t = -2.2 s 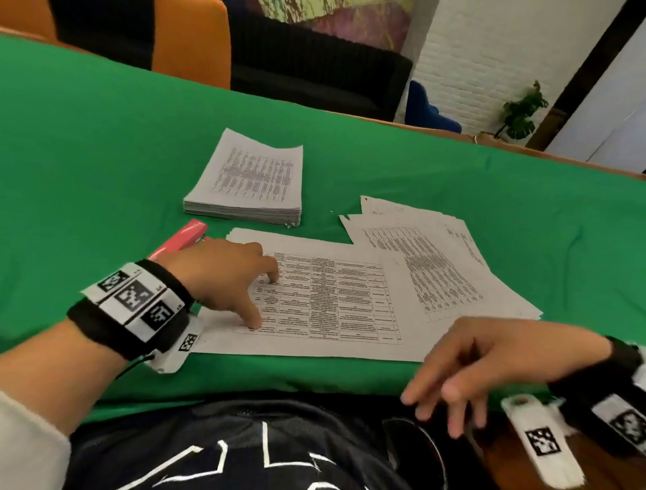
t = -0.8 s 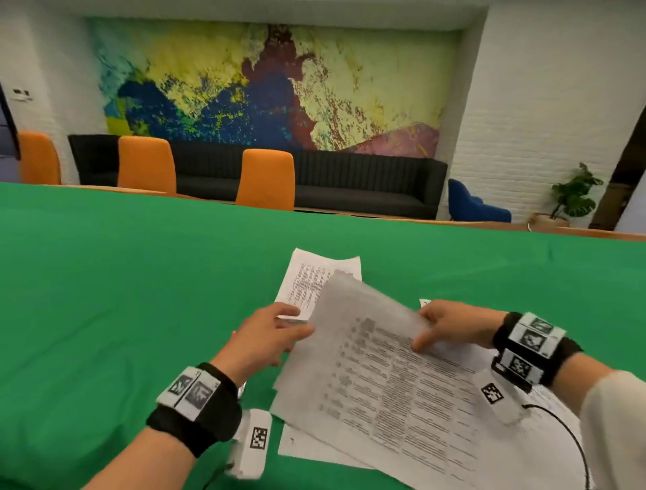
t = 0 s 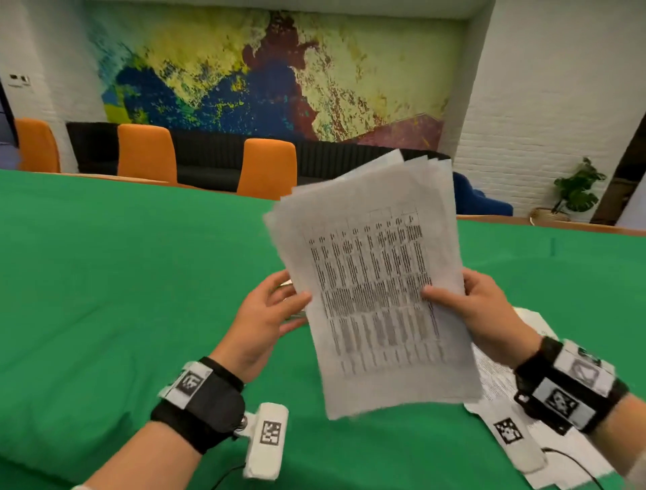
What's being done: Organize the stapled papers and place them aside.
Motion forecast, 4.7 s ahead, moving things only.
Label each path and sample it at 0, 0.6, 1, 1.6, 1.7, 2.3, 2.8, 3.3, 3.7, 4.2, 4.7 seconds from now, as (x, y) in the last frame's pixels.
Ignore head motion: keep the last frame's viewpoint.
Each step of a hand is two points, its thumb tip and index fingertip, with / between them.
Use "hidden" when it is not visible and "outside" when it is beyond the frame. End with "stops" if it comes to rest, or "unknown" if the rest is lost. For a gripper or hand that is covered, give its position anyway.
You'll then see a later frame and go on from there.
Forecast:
set of printed sheets: (371, 288) (362, 282) (356, 276) (357, 265) (357, 266) (349, 278) (348, 275) (345, 276) (349, 278) stops
left hand: (316, 296)/(302, 275) (313, 238)/(313, 222) (313, 232)/(307, 219) (303, 225)/(304, 213) (303, 223)/(304, 212) (298, 238)/(296, 226) (299, 229)/(304, 214) (300, 234)/(300, 219) (301, 230)/(303, 218) (296, 223)/(311, 215) (306, 227)/(318, 223)
right hand: (425, 296)/(417, 280) (394, 245)/(393, 235) (387, 240)/(386, 230) (392, 242)/(387, 234) (390, 242)/(387, 232) (389, 244)/(388, 234) (381, 236)/(380, 230) (378, 242)/(378, 234) (384, 239)/(385, 231) (384, 226)/(381, 220) (383, 231)/(380, 224)

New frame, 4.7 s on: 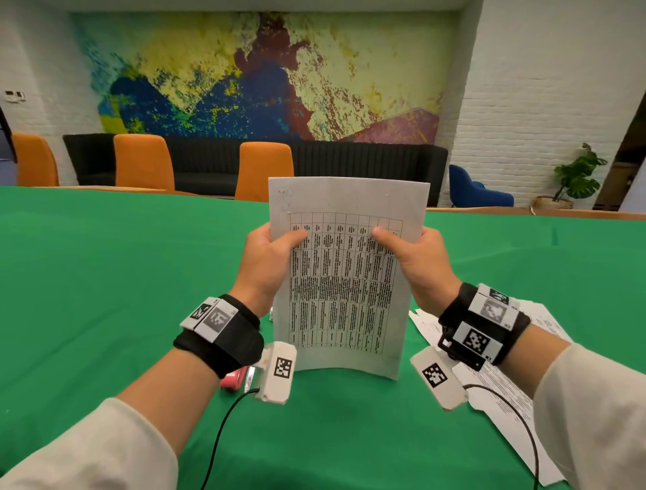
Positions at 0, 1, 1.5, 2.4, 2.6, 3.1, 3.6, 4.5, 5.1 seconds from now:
set of printed sheets: (344, 279) (346, 281) (347, 278) (354, 368) (359, 380) (359, 386) (361, 384) (364, 382) (369, 387)
pink stapler: (235, 379) (235, 379) (235, 379) (235, 379) (235, 379) (254, 340) (241, 252) (307, 274) (315, 274)
left hand: (300, 231)/(312, 226) (307, 252)/(316, 245) (310, 258)/(317, 247) (282, 305)/(278, 293) (255, 338)/(222, 340) (258, 345)/(243, 338) (249, 230)/(245, 232) (311, 257)/(305, 275) (324, 260)/(315, 282)
right hand: (378, 230)/(375, 224) (375, 247)/(373, 237) (377, 251)/(373, 241) (378, 320)/(371, 322) (380, 332)/(374, 331) (377, 349)/(375, 343) (381, 346)/(376, 337) stops

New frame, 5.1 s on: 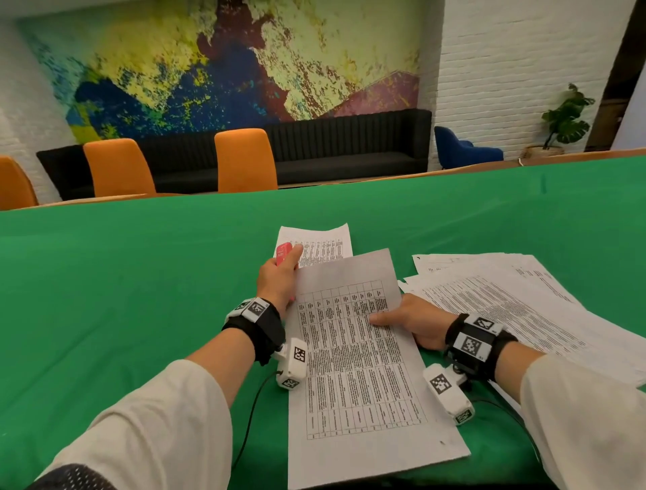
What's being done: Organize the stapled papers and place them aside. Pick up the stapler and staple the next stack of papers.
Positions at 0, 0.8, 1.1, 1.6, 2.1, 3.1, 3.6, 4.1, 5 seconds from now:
set of printed sheets: (358, 362) (347, 338) (330, 252) (304, 249) (303, 257) (308, 264) stops
pink stapler: (285, 258) (220, 347) (220, 347) (220, 347) (220, 347) (217, 354) (274, 352) (275, 353) (260, 322)
set of printed sheets with torn corner: (520, 313) (520, 313) (520, 313) (520, 313) (520, 313) (520, 313) (506, 340) (426, 341) (372, 399)
left hand: (301, 241)/(297, 265) (270, 297)/(262, 292) (284, 283)/(282, 265) (266, 262)/(271, 262) (286, 288)/(273, 264) (235, 347)/(224, 339) (272, 330)/(294, 326) (285, 351)/(284, 346) (256, 337)/(258, 318)
right hand: (369, 318)/(365, 314) (366, 297)/(367, 294) (363, 221)/(355, 217) (343, 263)/(347, 256) (335, 277)/(341, 258) (480, 297)/(513, 276) (502, 292)/(504, 282) (426, 296)/(413, 280) (361, 399)/(333, 346)

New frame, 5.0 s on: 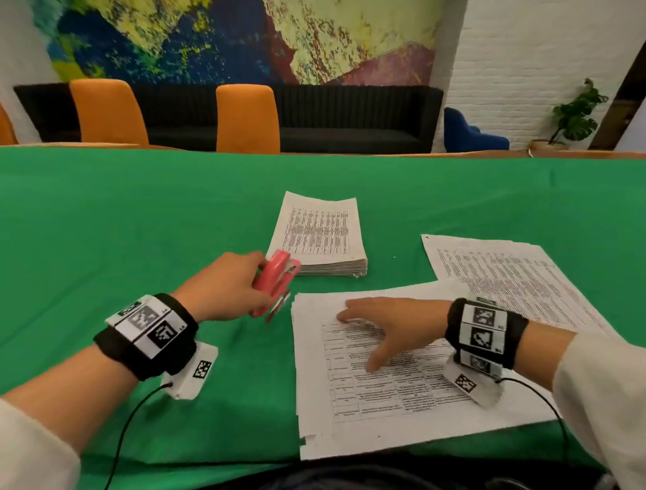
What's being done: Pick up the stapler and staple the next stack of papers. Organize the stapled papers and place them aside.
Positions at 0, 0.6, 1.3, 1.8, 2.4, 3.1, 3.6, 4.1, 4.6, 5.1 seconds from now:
pink stapler: (275, 284) (356, 323) (350, 322) (340, 318) (326, 323) (330, 265) (260, 313) (252, 306) stops
left hand: (264, 300)/(267, 281) (337, 320)/(345, 310) (333, 324)/(339, 309) (325, 324)/(327, 308) (306, 333)/(310, 316) (353, 275)/(318, 261) (273, 320)/(251, 315) (351, 385)/(348, 340) (346, 384)/(347, 332) (354, 393)/(353, 337)
right hand: (367, 368)/(340, 316) (402, 373)/(371, 289) (405, 371)/(370, 297) (404, 369)/(368, 299) (401, 365)/(367, 301) (336, 277)/(323, 285) (468, 308)/(464, 311) outside outside outside

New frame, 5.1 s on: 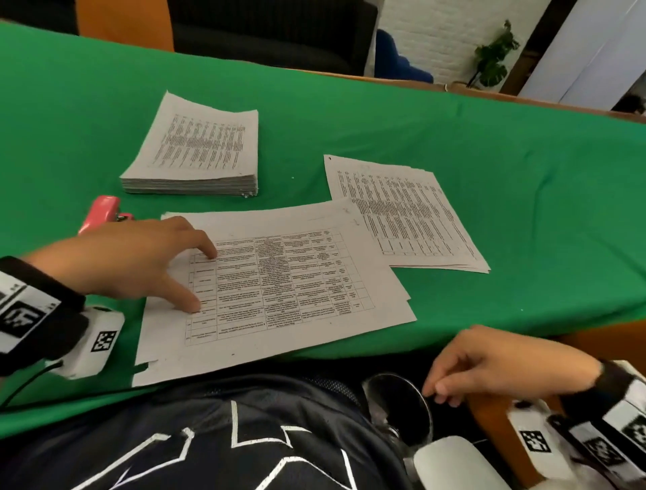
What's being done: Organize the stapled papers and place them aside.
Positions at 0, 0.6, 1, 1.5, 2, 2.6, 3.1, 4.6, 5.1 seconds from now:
set of printed sheets with torn corner: (273, 285) (273, 285) (273, 269) (189, 58) outside (140, 17) (142, 22) (170, 88) (173, 91)
left hand: (211, 312)/(226, 257) (203, 306)/(220, 250) (173, 216)/(160, 200) (98, 89)/(87, 57) outside outside outside (114, 48)/(116, 29) (127, 65)/(126, 50)
right hand: (435, 391)/(424, 394) (284, 235)/(281, 198) (306, 220)/(306, 206) (307, 137)/(310, 121) outside (260, 7)/outside (252, 13)/outside (245, 65)/(240, 56) (239, 81)/(237, 61)

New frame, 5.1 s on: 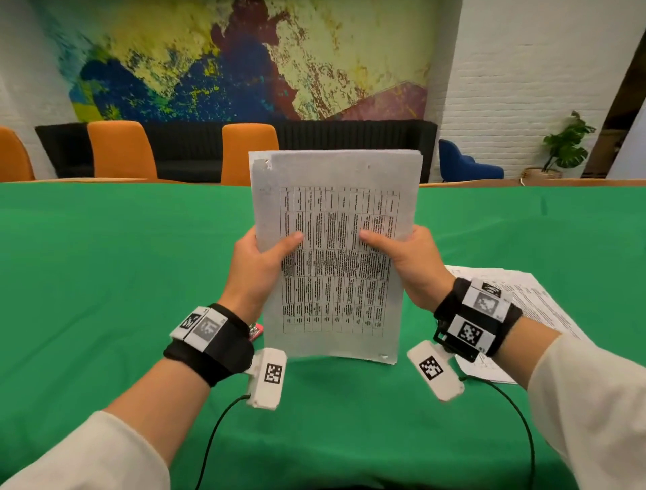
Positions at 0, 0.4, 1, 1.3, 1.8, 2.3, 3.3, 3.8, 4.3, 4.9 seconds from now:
pink stapler: (255, 332) (255, 332) (255, 332) (255, 332) (241, 302) (282, 177) (281, 231) (285, 233) (250, 215) (232, 340)
set of printed sheets with torn corner: (334, 258) (337, 258) (350, 297) (365, 335) (366, 342) (363, 341) (362, 340) (363, 342) (375, 344) (374, 347)
left hand: (296, 236)/(294, 224) (306, 255)/(302, 245) (314, 281)/(314, 278) (260, 306)/(238, 297) (245, 312)/(239, 290) (300, 168)/(277, 159) (295, 213)/(282, 219) (298, 214)/(289, 229) (260, 187)/(250, 197) (287, 253)/(280, 242)
right hand: (365, 235)/(363, 222) (364, 248)/(363, 234) (376, 269)/(368, 261) (387, 309)/(383, 307) (385, 319)/(381, 317) (381, 315)/(376, 311) (385, 307)/(376, 301) (385, 307)/(376, 302) (396, 311)/(387, 305) (397, 318)/(387, 313)

